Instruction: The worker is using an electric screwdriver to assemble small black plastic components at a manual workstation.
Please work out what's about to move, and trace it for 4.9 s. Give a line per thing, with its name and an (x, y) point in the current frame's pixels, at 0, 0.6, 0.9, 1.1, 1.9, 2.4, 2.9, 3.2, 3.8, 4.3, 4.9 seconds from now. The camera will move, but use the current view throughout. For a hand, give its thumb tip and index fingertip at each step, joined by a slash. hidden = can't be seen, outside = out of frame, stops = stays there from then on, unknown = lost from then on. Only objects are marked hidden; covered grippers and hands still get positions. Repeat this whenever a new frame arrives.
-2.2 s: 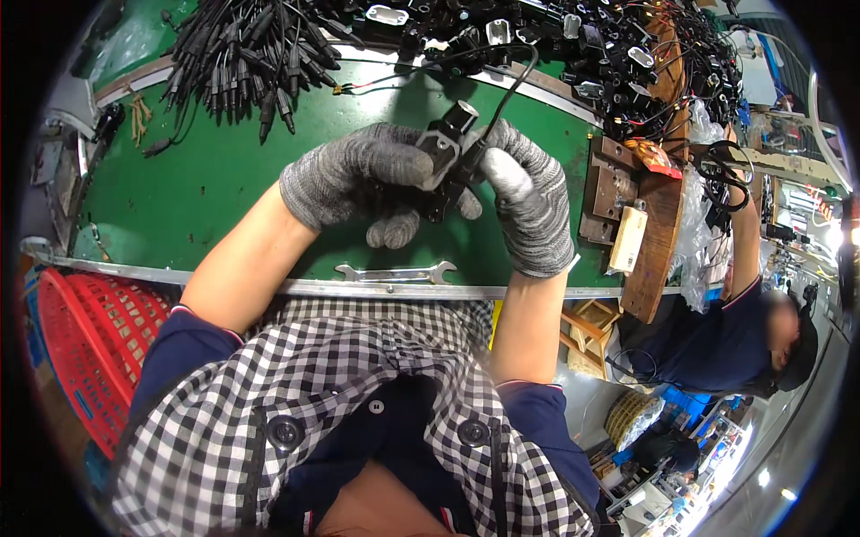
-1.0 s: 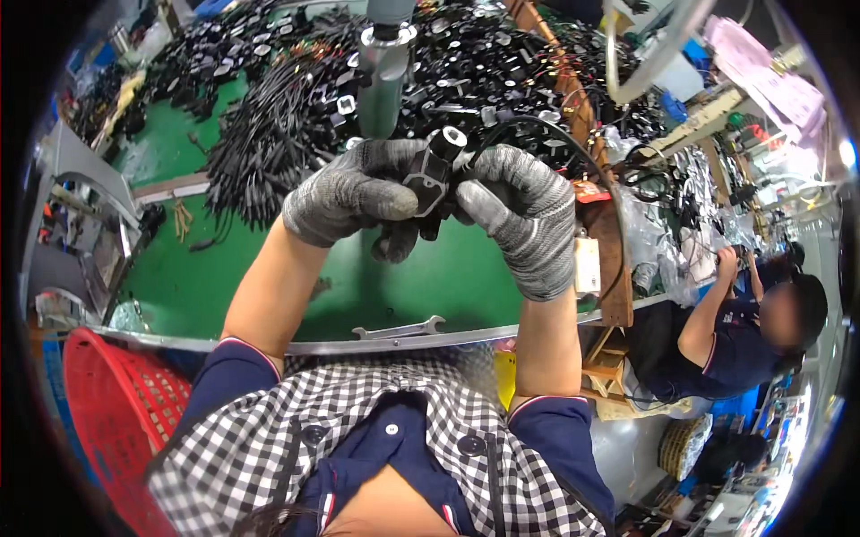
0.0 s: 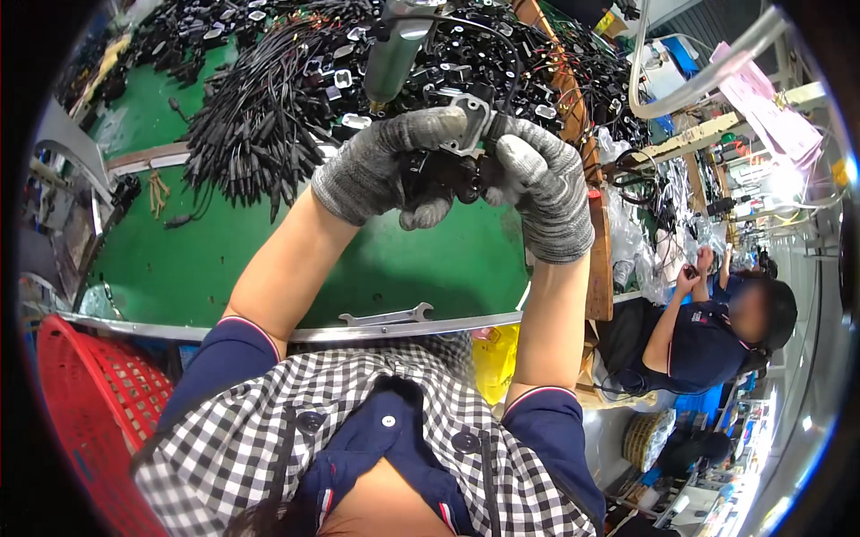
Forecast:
black brake lever with cable: (460, 141) (473, 155) (476, 161) (477, 171) (482, 181) (484, 214) (478, 184) (471, 189) (478, 190) (442, 200) (479, 204)
left hand: (459, 114)/(497, 143) (475, 158)/(495, 145) (482, 179)/(483, 158) (476, 182)/(490, 167) (490, 195)/(487, 175) (483, 234)/(496, 215) (481, 236)/(506, 183) (465, 209)/(500, 178) (491, 204)/(499, 152) (461, 159)/(474, 175) (477, 164)/(483, 184)
right hand: (506, 140)/(484, 134) (490, 150)/(474, 160) (490, 169)/(473, 172) (500, 177)/(474, 181) (494, 185)/(471, 190) (517, 194)/(514, 187) (613, 94)/(590, 77) (633, 175)/(591, 147) (500, 195)/(490, 215) (488, 210)/(498, 195) (496, 223)/(500, 228)

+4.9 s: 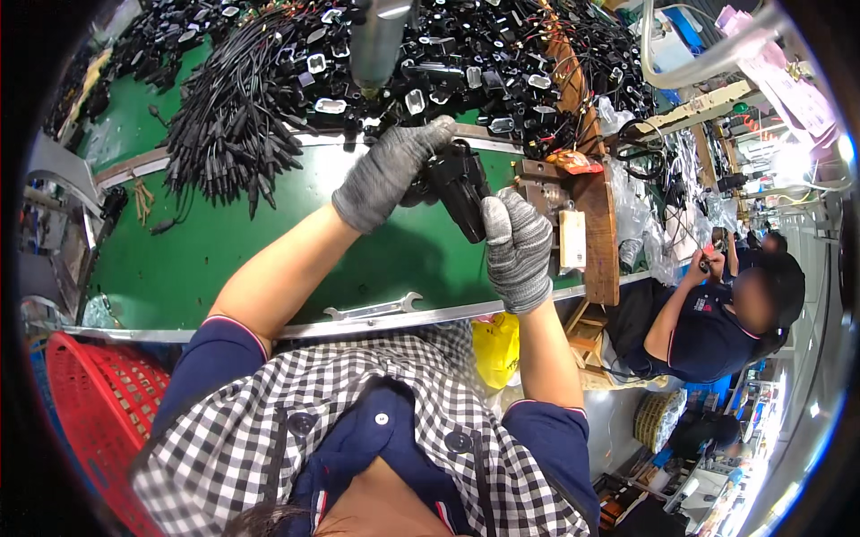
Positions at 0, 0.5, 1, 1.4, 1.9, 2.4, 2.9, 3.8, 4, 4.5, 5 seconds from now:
black brake lever with cable: (458, 184) (456, 206) (458, 200) (455, 205) (453, 205) (399, 159) (404, 150) (412, 168) (439, 205) (438, 195) (444, 196)
left hand: (453, 140)/(464, 161) (459, 174)/(475, 156) (457, 151)/(463, 142) (462, 149)/(451, 147) (460, 160)/(458, 143) (389, 106)/(405, 102) (397, 99)/(413, 96) (421, 119)/(431, 116) (445, 144)/(447, 146) (440, 137)/(441, 142) (439, 136)/(441, 141)
right hand: (477, 204)/(484, 209) (474, 204)/(467, 223) (482, 180)/(466, 202) (481, 186)/(451, 207) (456, 195)/(439, 199) (426, 183)/(422, 186) (421, 178)/(424, 188) (425, 195)/(440, 181) (466, 190)/(438, 201) (473, 173)/(440, 183) (473, 183)/(436, 202)

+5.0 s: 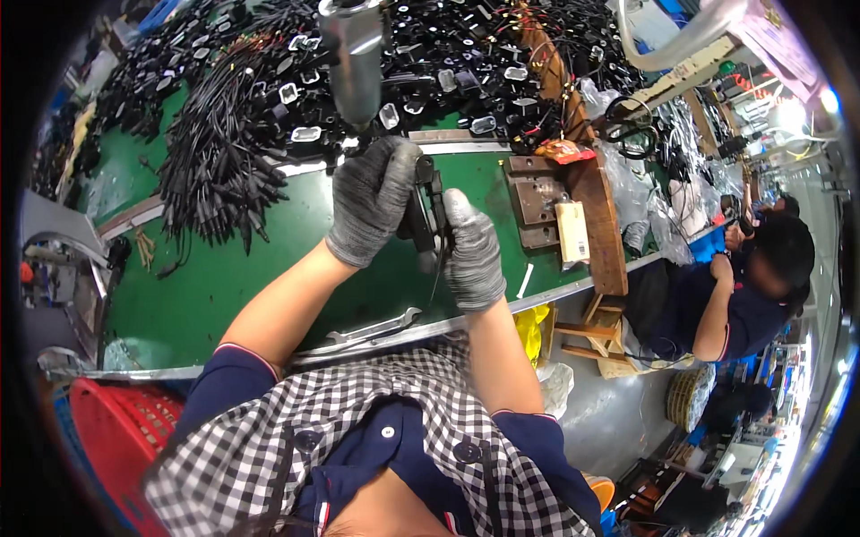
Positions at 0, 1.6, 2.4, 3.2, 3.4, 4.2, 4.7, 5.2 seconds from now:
black brake lever with cable: (425, 209) (389, 203) (362, 169) (570, 40) hidden hidden hidden hidden
black brake lever: hidden hidden hidden hidden hidden (402, 198) (351, 204) (362, 291)
left hand: (410, 150)/(415, 153) (386, 167)/(398, 161) (362, 126)/(383, 116) (407, 188)/(412, 187) (403, 188)/(410, 188) (407, 179)/(412, 179) (356, 176)/(384, 182) (367, 310)/(371, 313)
right hand: (452, 191)/(420, 216) (388, 206)/(389, 200) (367, 164)/(363, 175) (574, 28)/(565, 29) (578, 13)/(573, 14) (400, 101)/(429, 62) (371, 192)/(383, 170) (261, 165)/(274, 151)

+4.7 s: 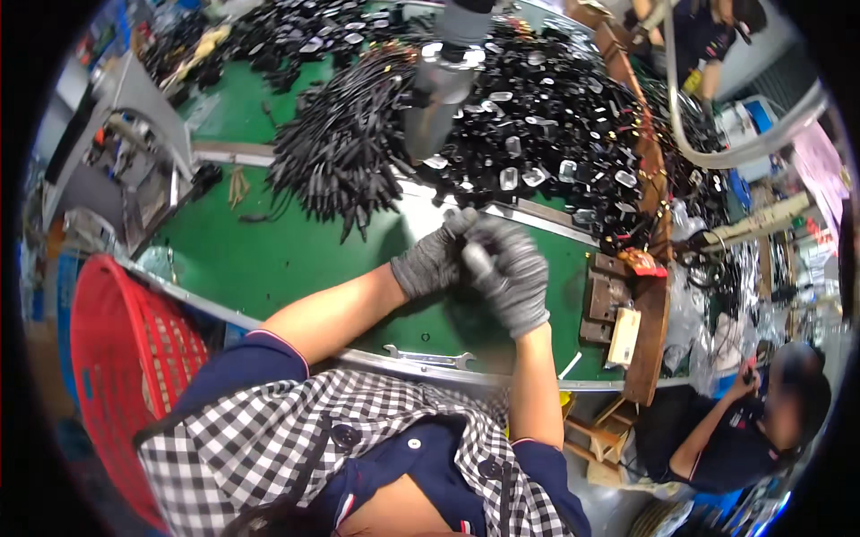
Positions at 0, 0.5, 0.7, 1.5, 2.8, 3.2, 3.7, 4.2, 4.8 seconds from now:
black brake lever: (461, 242) (441, 320) (435, 313) (455, 258) (437, 248) (438, 247) (452, 254) (450, 270) (432, 289)
black sensor cable: hidden hidden hidden hidden (437, 327) (437, 326) (437, 339) (430, 362) (417, 342)
left hand: (476, 220)/(495, 234) (440, 338)/(438, 342) (435, 334)/(432, 339) (446, 256)/(472, 247) (420, 218)/(450, 228) (420, 219)/(453, 229) (439, 244)/(450, 235) (451, 263)/(447, 252) (434, 251)/(446, 259)
right hand: (486, 240)/(502, 226) (388, 169)/(402, 162) (431, 218)/(444, 216) (520, 307)/(526, 279) (441, 289)/(442, 301) (444, 287)/(439, 304) (462, 279)/(466, 290) (459, 283)/(466, 289) (465, 279)/(469, 266)

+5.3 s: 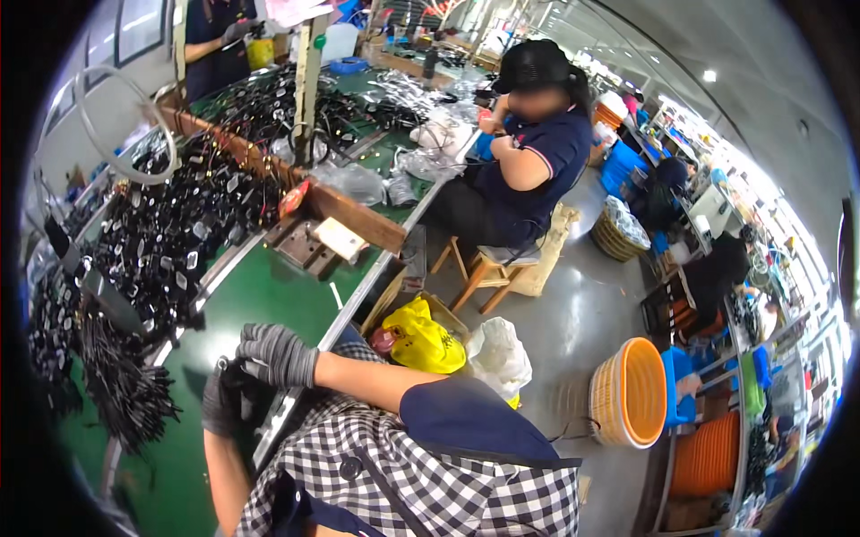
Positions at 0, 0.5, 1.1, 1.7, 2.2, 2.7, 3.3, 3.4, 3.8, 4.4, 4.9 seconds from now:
black brake lever: (242, 387) (248, 371) (251, 357) (258, 360) (256, 367) (267, 367) (267, 379) (268, 371) (275, 364) (227, 334) (206, 329)
black sensor cable: (231, 382) (215, 352) (228, 338) (229, 349) (225, 358) (260, 437) (261, 444) (262, 437) (269, 439) (245, 395) (227, 351)
left hand: (227, 363)/(242, 358) (237, 360)/(254, 351) (249, 362)/(266, 356) (250, 365)/(260, 355) (253, 374)/(257, 354) (253, 363)/(252, 350) (247, 364)/(251, 355) (247, 359)/(250, 350) (252, 353)/(255, 349) (213, 328)/(229, 326) (195, 321)/(202, 310)
right hand: (251, 366)/(239, 355) (251, 356)/(248, 343) (261, 348)/(257, 340) (262, 348)/(260, 339) (263, 351)/(258, 338) (273, 350)/(263, 340) (273, 363)/(260, 354) (270, 358)/(258, 349) (269, 353)/(260, 341) (229, 315)/(223, 305) (220, 327)/(208, 317)

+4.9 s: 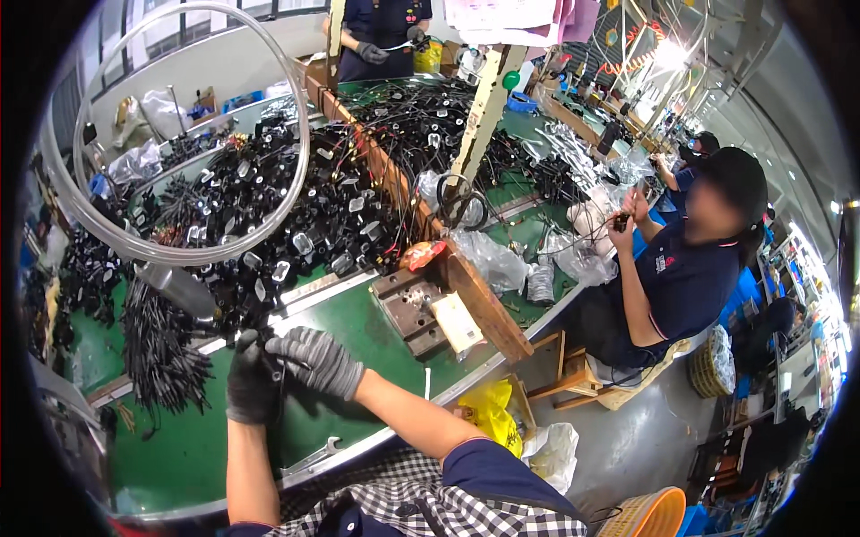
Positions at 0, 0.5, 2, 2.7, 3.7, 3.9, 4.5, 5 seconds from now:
black brake lever: (269, 357) (267, 357) (225, 368) (262, 368) (277, 372) (283, 378) (283, 378) (277, 375)
black sensor cable: (282, 389) (309, 403) (264, 349) (346, 316) (338, 333) (339, 335) (340, 399) (356, 402)
left hand: (258, 346)/(272, 332) (268, 353)/(261, 338) (213, 354)/(215, 345) (271, 363)/(267, 352) (255, 346)/(273, 347) (259, 345)/(281, 355) (260, 346)/(279, 351) (260, 351)/(278, 352)
right hand: (284, 363)/(275, 346) (279, 357)/(284, 353) (291, 350)/(289, 337) (279, 375)/(287, 369) (282, 366)/(294, 371) (282, 371)/(297, 373) (284, 363)/(294, 378) (277, 358)/(284, 375)

